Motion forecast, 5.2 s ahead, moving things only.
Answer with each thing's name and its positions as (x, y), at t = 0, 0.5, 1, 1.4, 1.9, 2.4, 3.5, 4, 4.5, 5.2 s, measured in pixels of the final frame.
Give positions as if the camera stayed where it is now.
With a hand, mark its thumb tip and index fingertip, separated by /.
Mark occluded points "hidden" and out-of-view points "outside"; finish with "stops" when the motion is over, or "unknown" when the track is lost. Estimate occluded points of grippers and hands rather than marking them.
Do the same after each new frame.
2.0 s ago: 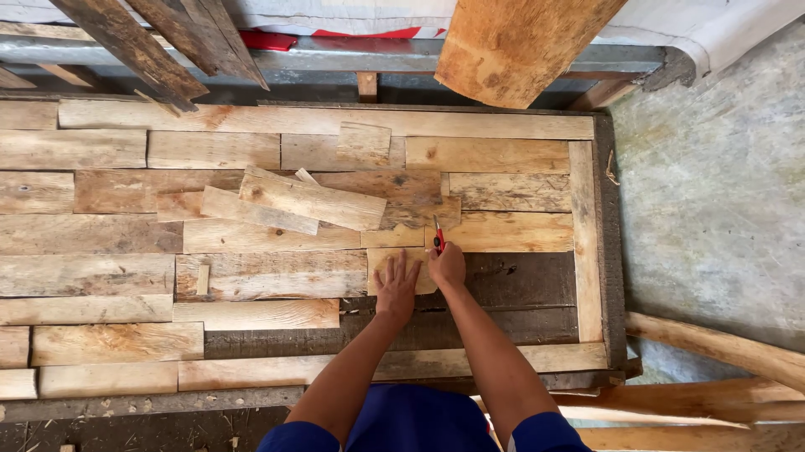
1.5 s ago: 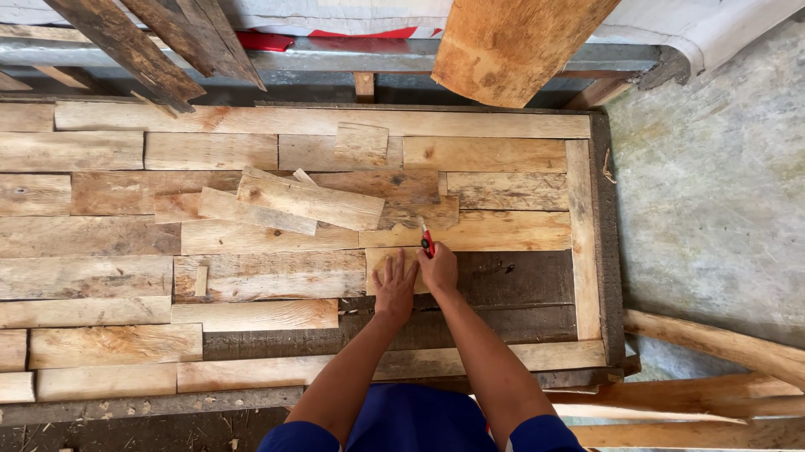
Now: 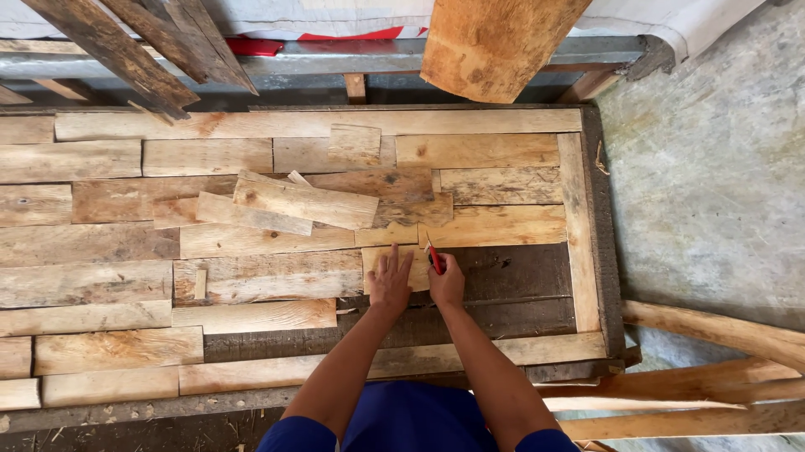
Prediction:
red utility knife: (434, 257) (433, 258) (433, 258) (434, 258) (434, 259) (437, 256) (431, 255) (446, 239) (431, 245) (421, 237)
right hand: (428, 264)/(437, 256) (428, 264)/(436, 255) (428, 265)/(436, 256) (428, 264)/(437, 255) (429, 265)/(437, 256) (433, 262)/(440, 245) (437, 270)/(435, 244) (441, 243)/(448, 229) (426, 248)/(432, 242) (420, 246)/(426, 240)

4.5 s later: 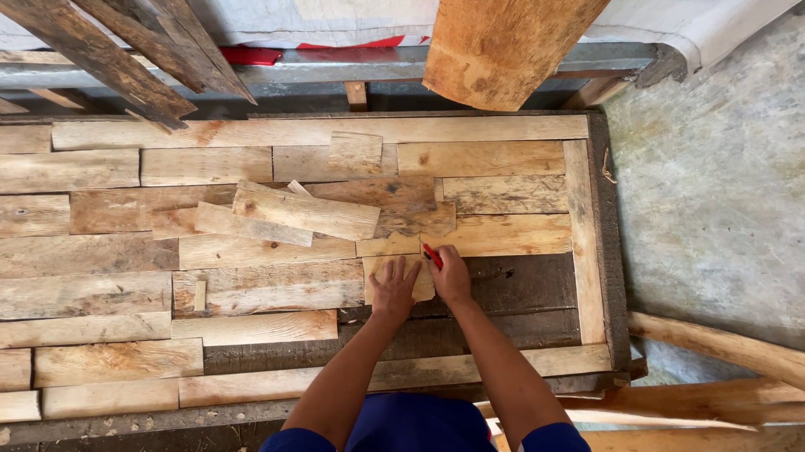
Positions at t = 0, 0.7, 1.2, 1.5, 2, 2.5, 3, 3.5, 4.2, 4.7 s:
red utility knife: (433, 256) (423, 249) (437, 203) (413, 142) (410, 139) (463, 245) (457, 265) (453, 273) (465, 287) (453, 288)
left hand: (413, 303)/(417, 260) (411, 300)/(414, 258) (411, 246)/(411, 241) (409, 233)/(411, 229) (397, 248)/(400, 241) (364, 289)/(359, 272) (375, 311)/(367, 278) (362, 309)/(362, 281) (383, 305)/(380, 279) (402, 322)/(399, 292)
right hand: (428, 259)/(434, 254) (422, 257)/(428, 251) (420, 206)/(421, 209) (398, 139)/(400, 141) (399, 134)/(396, 133) (450, 249)/(447, 248) (444, 274)/(444, 269) (444, 278)/(444, 273) (457, 296)/(463, 279) (451, 299)/(452, 281)

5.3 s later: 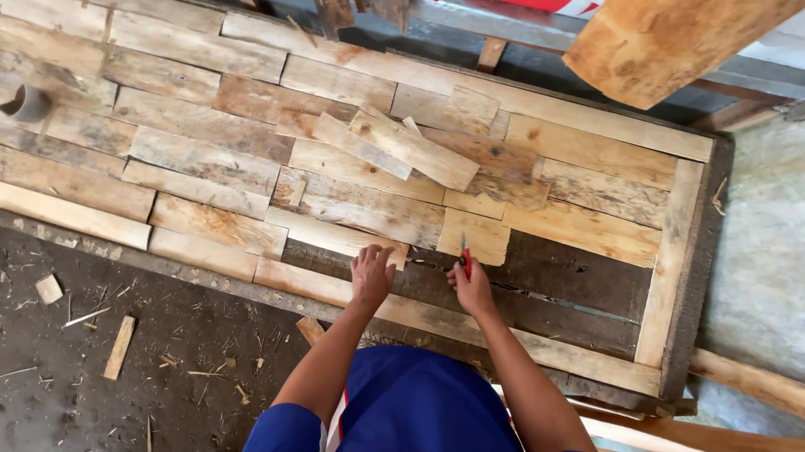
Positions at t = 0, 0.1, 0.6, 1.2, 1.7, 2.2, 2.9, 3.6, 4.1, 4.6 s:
red utility knife: (465, 257) (444, 258) (408, 261) (409, 260) (459, 221) (475, 191) (469, 262) (450, 268) (433, 272) (429, 276)
long pale veneer slat with a knot: (414, 148) (414, 148) (414, 148) (414, 148) (414, 148) (411, 150) (394, 231) (374, 252) (355, 260) (351, 264)
left hand: (393, 267)/(390, 249) (379, 270)/(377, 247) (362, 269)/(362, 249) (359, 267)/(361, 248) (368, 244)/(360, 230) (367, 204)/(363, 204) (340, 217)/(340, 220) (318, 278)/(305, 268) (312, 289)/(301, 264) (306, 291)/(297, 262)
right hand: (456, 263)/(456, 265) (435, 265)/(436, 257) (401, 268)/(401, 265) (402, 267)/(401, 264) (444, 218)/(447, 227) (458, 185)/(461, 192) (446, 262)/(453, 264) (434, 275)/(435, 276) (418, 279)/(420, 280) (415, 283)/(417, 285)

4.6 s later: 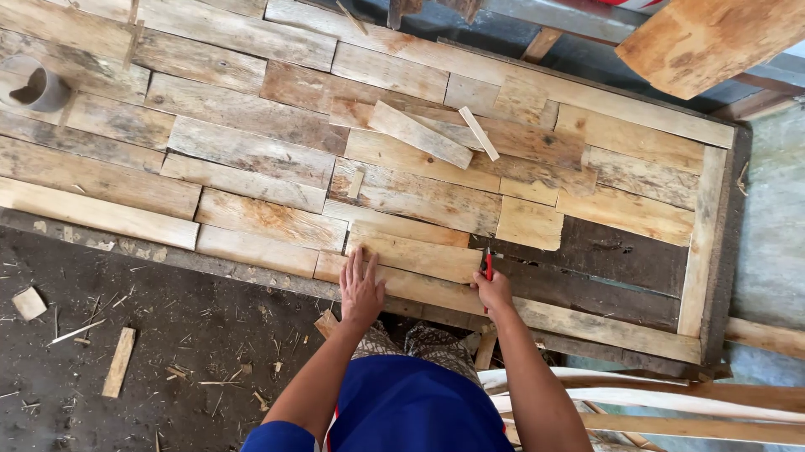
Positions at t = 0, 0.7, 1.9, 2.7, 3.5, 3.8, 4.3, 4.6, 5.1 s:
red utility knife: (488, 264) (485, 264) (486, 263) (384, 244) (382, 241) (386, 241) (394, 245) (404, 247) (403, 249)
left hand: (382, 280)/(373, 251) (383, 278)/(373, 250) (381, 281)/(380, 250) (381, 283)/(379, 249) (385, 279)/(376, 251) (387, 279)/(376, 250) (388, 278)/(376, 251) (387, 269)/(377, 248) (389, 262)/(378, 235)
right hand: (475, 271)/(475, 273) (472, 270)/(480, 268) (473, 266)/(485, 265) (390, 254)/(385, 236) (391, 243)/(382, 237) (396, 245)/(386, 237) (417, 251)/(398, 238) (423, 249)/(404, 239) (421, 254)/(405, 243)

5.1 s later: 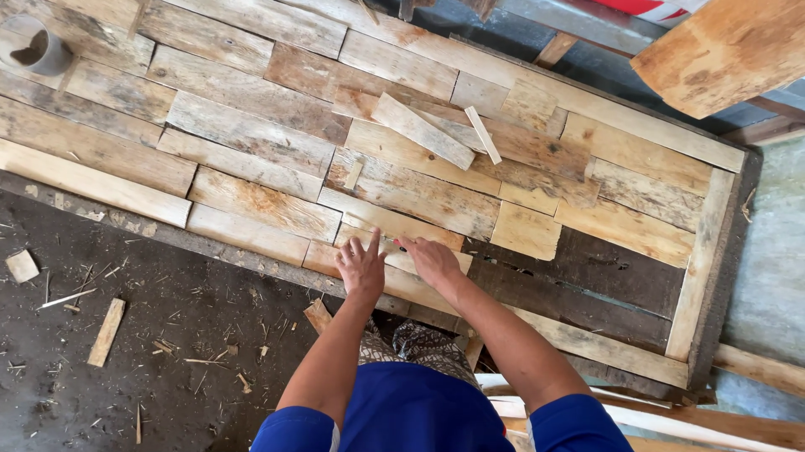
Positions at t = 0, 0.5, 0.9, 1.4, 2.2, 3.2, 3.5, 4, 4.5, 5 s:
red utility knife: (399, 245) (412, 248) (421, 251) (425, 252) (442, 257) (459, 262) (465, 266) (480, 270) (498, 275) (479, 254)
left hand: (384, 257)/(376, 228) (383, 256)/(375, 227) (383, 258)/(375, 229) (403, 253)/(375, 229) stops
right hand: (417, 252)/(402, 239) (432, 255)/(414, 239) (442, 261)/(423, 243) (447, 263)/(427, 243) (464, 271)/(444, 250) (480, 275)/(462, 255) (490, 279)/(468, 259) (505, 284)/(486, 265) (507, 287)/(500, 268) (469, 263)/(476, 260)

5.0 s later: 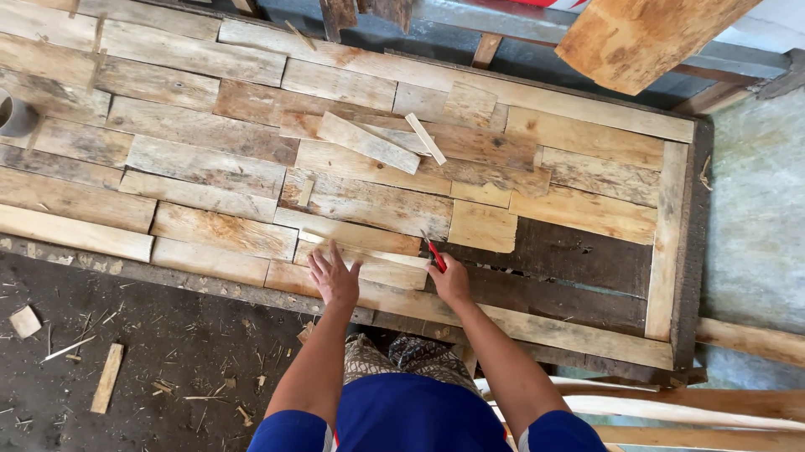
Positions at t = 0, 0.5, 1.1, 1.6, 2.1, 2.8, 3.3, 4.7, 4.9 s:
red utility knife: (435, 255) (522, 264) (582, 289) (560, 269) (472, 259) (440, 263) (437, 264) (429, 251) (429, 250)
long pale veneer slat with a knot: (360, 264) (364, 265) (376, 264) (373, 264) (368, 265) (361, 266) stops
long thin veneer sliver: (365, 249) (451, 258) (500, 271) (495, 263) hidden hidden hidden hidden hidden
left hand: (361, 262)/(329, 239) (364, 262)/(330, 238) (455, 286)/(455, 258) (459, 288)/(455, 258) (425, 282)/(427, 259) (361, 284)/(364, 261) stops
right hand: (426, 265)/(434, 261) (511, 269)/(511, 267) (567, 292)/(568, 289) (547, 269)/(549, 265) (465, 263)/(466, 258) (429, 272)/(434, 265) (425, 274)/(431, 267) (420, 260)/(431, 253) (421, 259)/(429, 252)

